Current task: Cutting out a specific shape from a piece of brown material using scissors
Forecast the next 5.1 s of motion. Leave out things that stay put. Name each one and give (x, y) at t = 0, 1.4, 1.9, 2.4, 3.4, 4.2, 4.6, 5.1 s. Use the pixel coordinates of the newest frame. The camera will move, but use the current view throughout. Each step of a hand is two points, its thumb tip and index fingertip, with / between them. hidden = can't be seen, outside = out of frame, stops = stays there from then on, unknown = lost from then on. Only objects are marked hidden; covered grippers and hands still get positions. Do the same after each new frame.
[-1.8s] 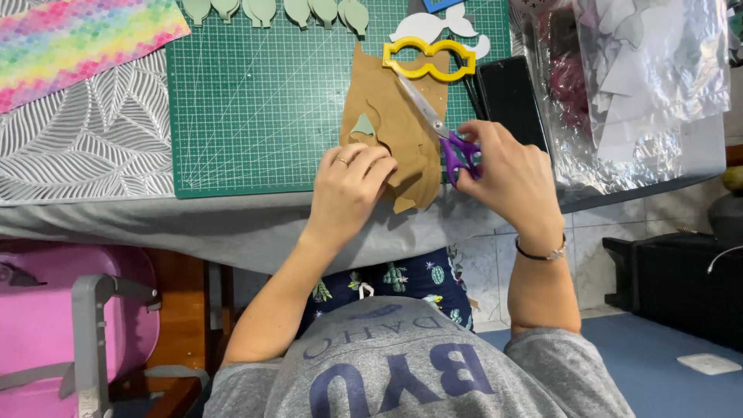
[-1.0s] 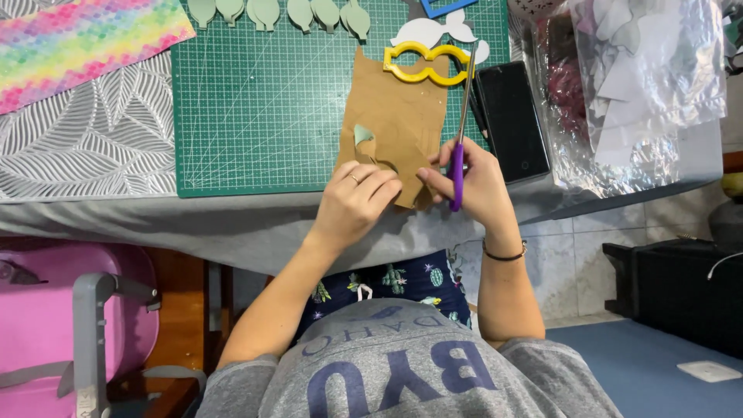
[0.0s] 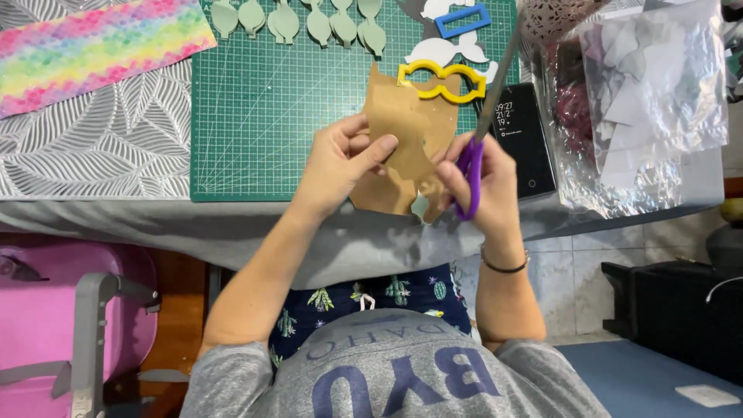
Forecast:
purple-handled scissors: (478, 137) (417, 201) (419, 202) (418, 204) (425, 212) stops
small brown material piece with traced outline: (397, 134) (366, 158) (367, 159) (368, 156) (370, 128) (383, 140) stops
left hand: (397, 142)/(395, 121) (400, 151)/(392, 137) (403, 153)/(394, 138) (413, 171)/(400, 154) (375, 145)/(376, 142) (392, 163)/(396, 164) (395, 170)/(401, 169) (392, 170)/(401, 172)
right hand: (434, 165)/(448, 157) (391, 245)/(394, 225) (391, 241)/(400, 231) (390, 237)/(399, 236) (420, 257)/(422, 256) (421, 258)/(421, 245) (415, 260)/(416, 240) (414, 262)/(418, 241)

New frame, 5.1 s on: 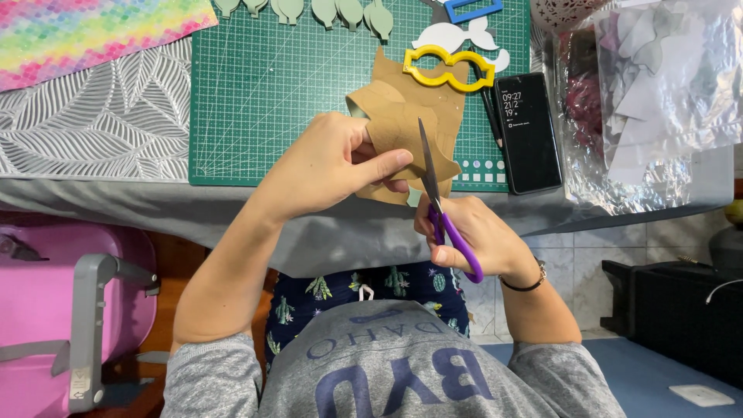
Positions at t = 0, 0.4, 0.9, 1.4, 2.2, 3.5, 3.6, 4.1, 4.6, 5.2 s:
small brown material piece with traced outline: (398, 132) (399, 133) (402, 129) (399, 124) (395, 125) (401, 126) (402, 127) (404, 129) (413, 133) (414, 141)
left hand: (406, 162)/(415, 165) (413, 166)/(422, 169) (411, 147)/(405, 125) (415, 161)/(384, 111) (411, 168)/(382, 126) (418, 169)/(401, 104) (423, 172)/(404, 104) (413, 174)/(410, 105) (418, 180)/(427, 115) (412, 189)/(428, 127)
right hand: (424, 257)/(427, 235) (421, 254)/(428, 238) (420, 250)/(429, 240) (429, 251)/(408, 236) (424, 248)/(406, 235) (430, 264)/(417, 244) (430, 265)/(416, 241) (433, 259)/(431, 250) (441, 261)/(431, 245) (441, 269)/(442, 257)

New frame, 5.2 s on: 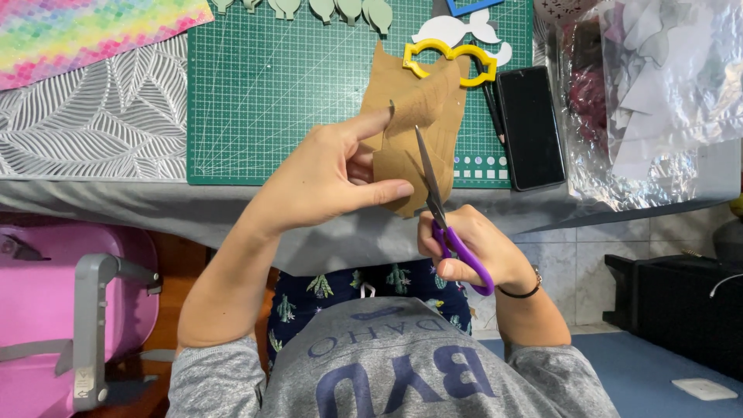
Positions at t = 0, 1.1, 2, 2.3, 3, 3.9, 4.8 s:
purple-handled scissors: (439, 216) (446, 219) (448, 218) (440, 213) (422, 217) (424, 223) (431, 224)
small brown material piece with traced outline: (411, 142) (414, 156) (411, 159) (409, 160) (406, 172) (408, 173) (411, 160)
left hand: (409, 190)/(425, 127) (413, 195)/(385, 170) (411, 198)/(397, 171) (412, 186)/(411, 126) (410, 179)/(389, 196) (416, 182)/(401, 198) (421, 171)/(404, 125)
right hand: (439, 272)/(441, 258) (454, 274)/(459, 253) (452, 271)/(464, 248) (440, 260)/(451, 251) (396, 258)/(404, 264) (397, 254)/(412, 265) (401, 256)/(413, 258)

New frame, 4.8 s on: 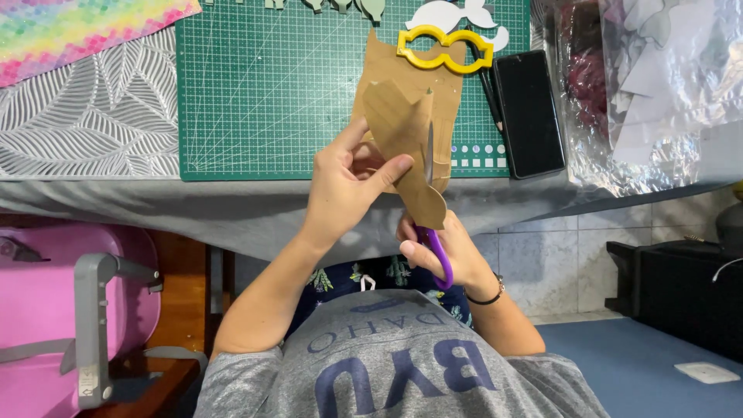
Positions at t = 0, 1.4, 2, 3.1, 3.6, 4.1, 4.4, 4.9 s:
small brown material piece with traced outline: (405, 149) (405, 157) (411, 158) (414, 160) (416, 160) (420, 161) stops
left hand: (415, 159)/(398, 112) (419, 165)/(394, 139) (414, 167)/(379, 125) (409, 171)/(377, 120) (405, 155)/(389, 112) (413, 161)/(400, 108) (413, 163)/(402, 108) (419, 174)/(408, 99)
right hand: (398, 247)/(410, 249) (398, 243)/(402, 243) (400, 246)/(409, 250) (401, 250)/(412, 270) (402, 251)/(415, 264) (404, 252)/(415, 248) (406, 252)/(421, 253) (413, 250)/(426, 245)

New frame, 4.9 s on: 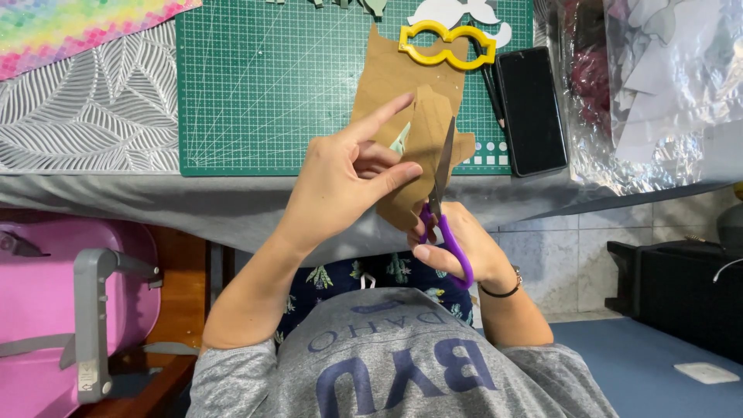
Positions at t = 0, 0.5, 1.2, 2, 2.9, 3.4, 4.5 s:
small brown material piece with traced outline: (424, 161) (422, 163) (421, 167) (418, 174) (416, 180) (418, 188) (410, 185)
left hand: (420, 170)/(409, 95) (420, 172)/(408, 119) (416, 158)/(416, 175) (415, 162)/(414, 177) (412, 165)/(411, 180) (418, 169)/(411, 188) (413, 165)/(416, 185)
right hand: (413, 247)/(426, 242) (416, 247)/(435, 244) (415, 253)/(425, 240) (423, 249)/(443, 248) (419, 252)/(441, 252) (399, 248)/(411, 260) (409, 250)/(420, 241)

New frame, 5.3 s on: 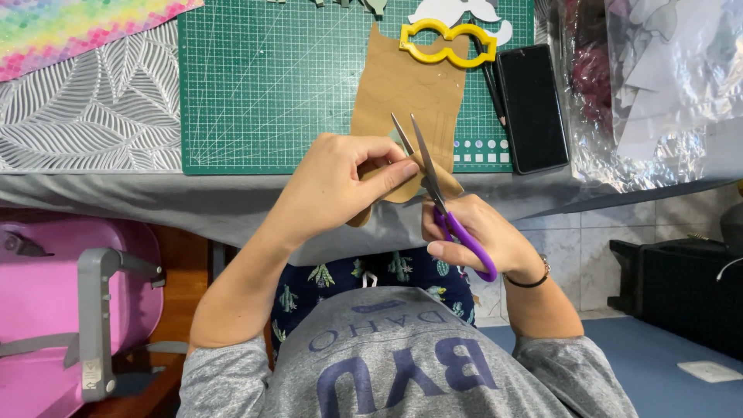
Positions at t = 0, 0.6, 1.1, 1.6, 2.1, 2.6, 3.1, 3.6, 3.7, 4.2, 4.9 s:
purple-handled scissors: (439, 202) (438, 191) (423, 191) (439, 192) (444, 195) (444, 198) (442, 198) (434, 200) stops
small brown material piece with traced outline: (398, 186) (375, 169) (389, 120) (397, 122) (406, 132) (405, 132) (404, 124) (401, 130) (400, 131) (397, 131) (395, 115)
left hand: (408, 167)/(401, 189) (379, 157)/(404, 139) (407, 136)/(405, 152) (416, 147)/(403, 174) (414, 154)/(397, 176) (410, 160)/(388, 180) (425, 157)/(395, 186) (419, 163)/(392, 184) (424, 166)/(398, 187) (413, 163)/(391, 185) (413, 160)/(392, 118)
right hand: (423, 249)/(441, 244) (416, 238)/(435, 241) (395, 230)/(409, 229) (422, 240)/(435, 232) (426, 242)/(438, 231) (426, 244)/(444, 238) (416, 249)/(425, 242) (404, 247)/(406, 239) (402, 247)/(406, 242) (399, 246)/(411, 247) (402, 250)/(411, 239)

